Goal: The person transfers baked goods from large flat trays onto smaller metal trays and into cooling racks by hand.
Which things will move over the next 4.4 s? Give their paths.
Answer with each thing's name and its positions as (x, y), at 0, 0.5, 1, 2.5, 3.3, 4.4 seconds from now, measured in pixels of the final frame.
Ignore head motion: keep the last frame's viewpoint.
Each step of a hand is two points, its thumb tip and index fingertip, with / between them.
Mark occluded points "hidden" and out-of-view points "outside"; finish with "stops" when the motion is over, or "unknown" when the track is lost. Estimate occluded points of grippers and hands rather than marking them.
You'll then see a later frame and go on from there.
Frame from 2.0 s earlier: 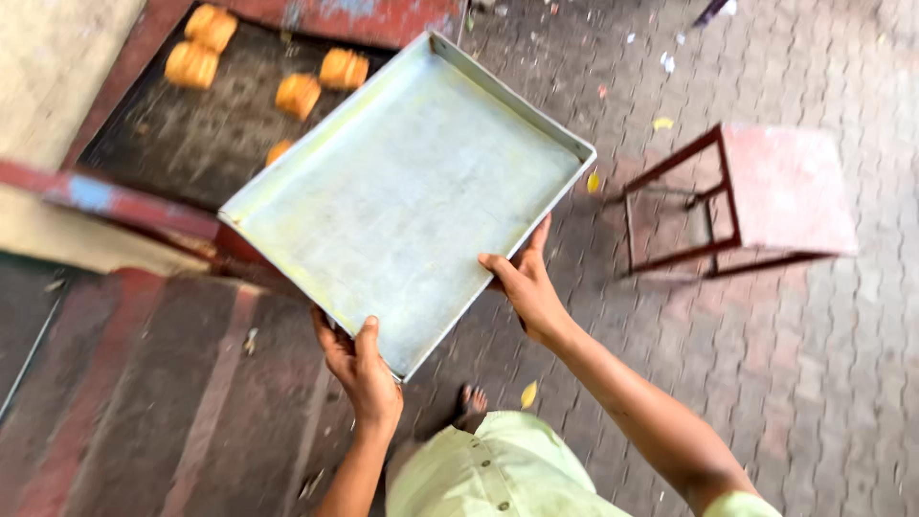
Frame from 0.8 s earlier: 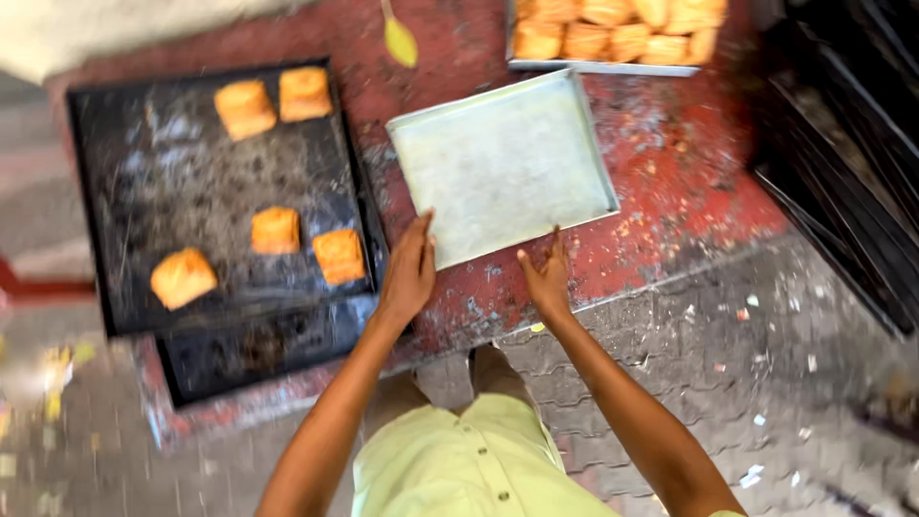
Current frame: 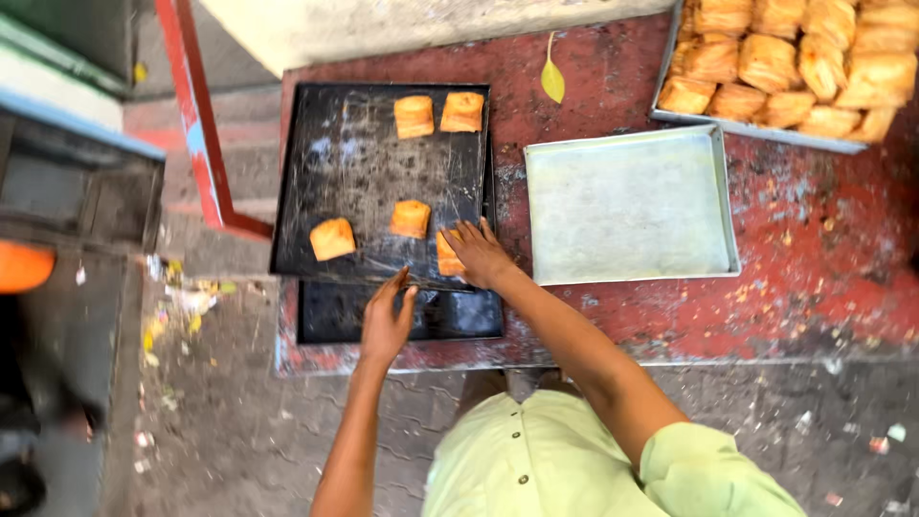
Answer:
golden puff pastry: (451, 253) (541, 222) (505, 164) (520, 136) stops
golden puff pastry: (411, 218) (385, 217) (479, 206) (524, 164) stops
golden puff pastry: (462, 112) (462, 112) (462, 112) (400, 157) (531, 175) (531, 175)
golden puff pastry: (332, 238) (332, 238) (332, 238) (299, 263) (513, 221) (542, 207)
golden puff pastry: (414, 116) (414, 116) (414, 116) (414, 116) (414, 116) (472, 184)
left hand: (411, 290)/(403, 271) (410, 232)/(360, 199) (462, 237)/(478, 188) (331, 272)/(304, 254) (513, 245)/(491, 231) (464, 205)/(456, 150)
right hand: (461, 270)/(445, 223) (490, 225)/(537, 199) (514, 144)/(531, 154) (397, 183)/(417, 133) (547, 218)/(560, 194) (556, 237)/(576, 201)

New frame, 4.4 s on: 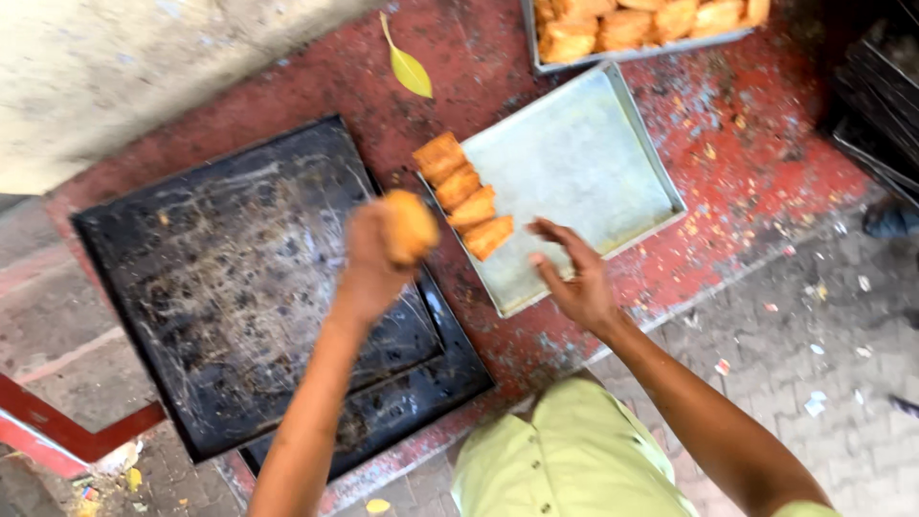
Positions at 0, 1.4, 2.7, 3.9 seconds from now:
scratched black baking tray: (256, 287) (319, 296) (571, 253) (571, 253)
golden puff pastry: (408, 227) (559, 222) stops
left hand: (414, 261)/(379, 208) (410, 424)/(384, 415) outside outside
right hand: (532, 261)/(539, 215) (458, 349)/(432, 339) outside outside

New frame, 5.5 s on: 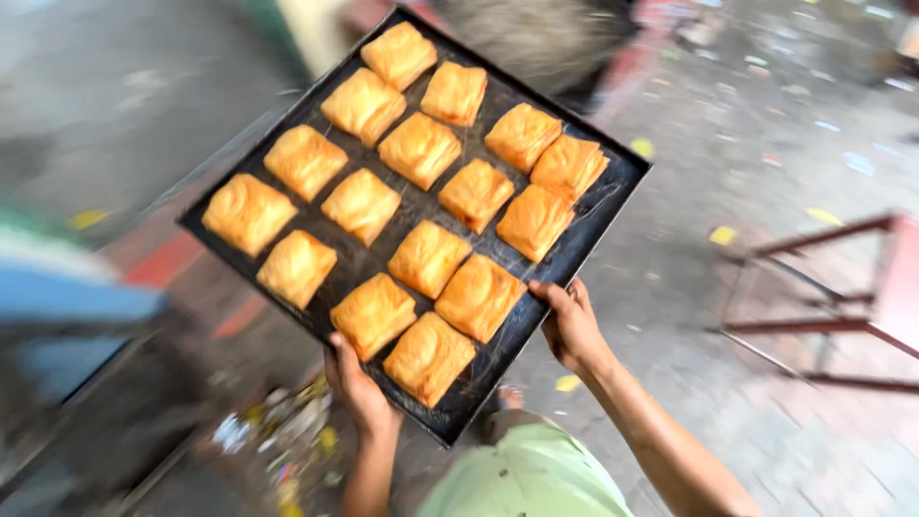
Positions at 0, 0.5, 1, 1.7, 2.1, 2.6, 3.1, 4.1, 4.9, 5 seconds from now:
black baking tray: (414, 223) outside outside outside stops
golden puff pastry: (480, 297) (643, 72) outside outside outside outside outside outside stops
golden puff pastry: (429, 359) (590, 109) (540, 16) outside outside outside outside outside outside outside
golden puff pastry: (373, 316) (579, 26) outside outside stops
golden puff pastry: (429, 258) outside outside outside stops
golden puff pastry: (475, 194) outside outside outside stops
golden puff pastry: (534, 223) (699, 37) outside outside (545, 3) stops
golden puff pastry: (569, 167) outside outside outside stops
golden puff pastry: (523, 135) outside outside outside stops
golden puff pastry: (454, 93) outside outside outside stops
golden puff pastry: (419, 149) outside outside outside stops
golden puff pastry: (360, 205) outside outside stops
golden puff pastry: (297, 269) outside outside stops
golden puff pastry: (248, 214) outside outside outside stops
golden puff pastry: (304, 161) outside outside outside stops
golden puff pastry: (363, 105) outside outside stops
left hand: (335, 341)/(350, 314) (528, 63)/(532, 66) outside outside outside outside outside outside outside outside
right hand: (538, 284)/(538, 272) (693, 75)/(699, 81) outside/(613, 13) outside outside outside outside outside outside outside

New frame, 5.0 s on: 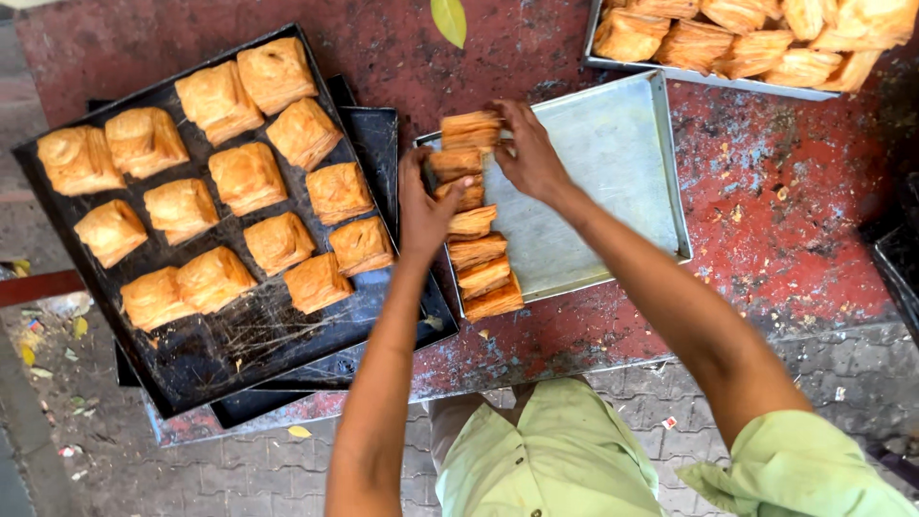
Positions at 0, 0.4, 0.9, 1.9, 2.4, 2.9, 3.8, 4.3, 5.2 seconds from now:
black baking tray: (218, 223) (218, 223) (186, 308) (251, 255) stops
golden puff pastry: (457, 161) (454, 153) (460, 180) stops
golden puff pastry: (470, 129) (449, 124) (453, 158) stops
golden puff pastry: (155, 297) (155, 297) (155, 297) (199, 353) (215, 342) (534, 138) (522, 140) stops
golden puff pastry: (214, 279) (214, 279) (214, 279) (202, 321) (297, 290) (551, 203) (524, 178) stops
golden puff pastry: (279, 243) (279, 243) (279, 243) (220, 325) (330, 271) (580, 213) (532, 214) (533, 223) (533, 223)
golden puff pastry: (317, 283) (317, 283) (317, 283) (317, 283) (317, 283) (317, 283) (364, 310) (321, 325) (408, 324)
golden puff pastry: (360, 246) (360, 246) (360, 246) (360, 246) (360, 246) (360, 246) (360, 246) (337, 292) (613, 272)
golden puff pastry: (339, 192) (339, 192) (339, 192) (339, 192) (339, 192) (339, 192) (339, 192) (339, 192) (583, 262)
left hand: (476, 185)/(440, 156) (442, 177)/(426, 156) (273, 366)/(241, 348) (238, 350)/(161, 342) (242, 361)/(143, 336) (519, 164)/(607, 161) (390, 325)/(338, 293) (314, 362)/(274, 323) (408, 358)/(374, 325)
right hand: (492, 152)/(488, 105) (486, 137)/(487, 110) (312, 336)/(284, 299) (250, 331)/(201, 285) (318, 308)/(341, 250) (556, 204)/(559, 203) (510, 222)/(559, 188) (367, 307)/(342, 245) (580, 255)/(586, 246)

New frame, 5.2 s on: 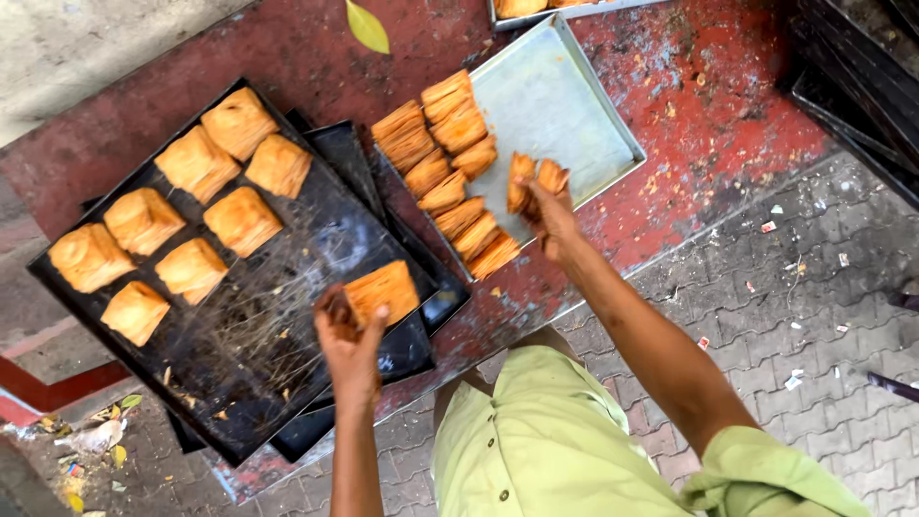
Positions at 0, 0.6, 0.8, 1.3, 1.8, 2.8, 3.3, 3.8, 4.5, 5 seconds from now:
golden puff pastry: (447, 95) (447, 95) (447, 95) (447, 95) (447, 95) (462, 134) (463, 129) (453, 130) (446, 142) (446, 142)
golden puff pastry: (458, 126) (458, 126) (458, 126) (458, 126) (458, 126) (474, 152) (474, 150) (464, 150) (458, 162) (458, 162)
golden puff pastry: (381, 293) (449, 238) (477, 246) (520, 233) stops
golden puff pastry: (550, 181) (495, 203) (502, 215) stops
golden puff pastry: (521, 182) (481, 178) (487, 194) stops
golden puff pastry: (279, 165) (279, 165) (279, 165) (279, 165) (279, 165) (279, 165) (267, 184) (431, 94) (439, 121) (439, 121)
left hand: (378, 309)/(338, 290) (466, 254)/(432, 226) (488, 254)/(456, 229) (472, 242)/(439, 213) (431, 208)/(392, 193) (456, 153)/(439, 125) (452, 155)/(440, 127) (446, 156)/(429, 129) (418, 183)/(372, 172) (375, 232)/(353, 207)
right hand: (516, 177)/(525, 174) (491, 198)/(526, 167) (525, 227)/(526, 174) (530, 251)/(530, 186) (504, 135)/(485, 129) (468, 124)/(454, 120) (297, 201)/(238, 164) (432, 110)/(416, 56) (485, 96)/(480, 89) (441, 124)/(459, 93)

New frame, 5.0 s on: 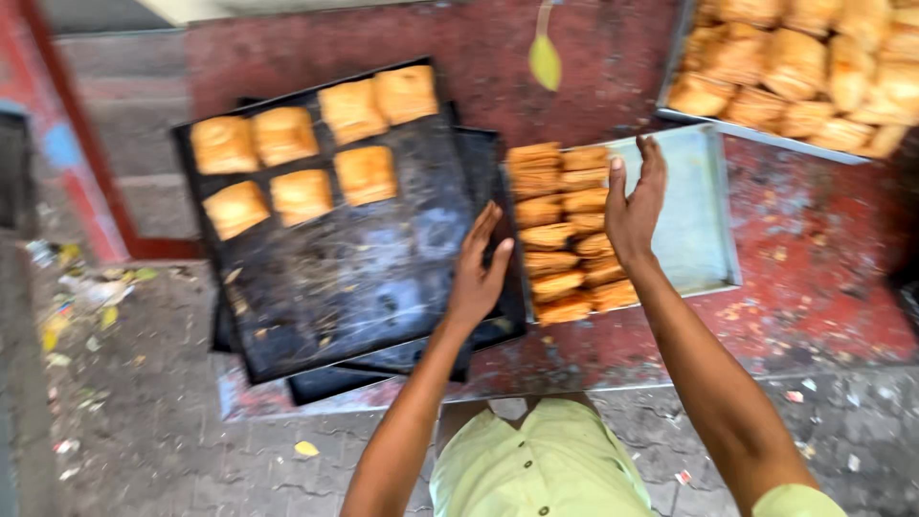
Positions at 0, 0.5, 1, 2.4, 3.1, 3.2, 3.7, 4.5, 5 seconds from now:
golden puff pastry: (365, 175) (364, 205) hidden (616, 182) (632, 187) stops
golden puff pastry: (302, 195) (302, 195) (280, 218) (623, 152) stops
golden puff pastry: (235, 208) (251, 227) (215, 231) (463, 253) (635, 229) (634, 221) stops
golden puff pastry: (224, 145) (224, 145) (224, 145) (224, 145) (224, 145) (224, 145) (224, 145) (211, 193) (187, 270)
golden puff pastry: (284, 135) (284, 135) (284, 135) (284, 135) (284, 135) (284, 135) (284, 135) (284, 135) (234, 156)
golden puff pastry: (353, 111) (353, 111) (353, 111) (353, 111) (353, 111) (353, 111) (353, 111) (329, 180) hidden
left hand: (502, 244)/(485, 209) (277, 260)/(225, 202) (223, 258)/(184, 211) (497, 273)/(456, 239) (583, 303)/(558, 261) (544, 311)/(518, 274) (434, 316)/(390, 289) (243, 214)/(197, 189) (209, 288)/(140, 268)
right hand: (605, 172)/(625, 150) (365, 239)/(359, 172) (295, 248)/(258, 200) (632, 187)/(675, 170) (660, 250)/(663, 218) (655, 238)/(686, 194) (649, 222)/(678, 193) (322, 215)/(319, 151) (242, 203)/(206, 134)

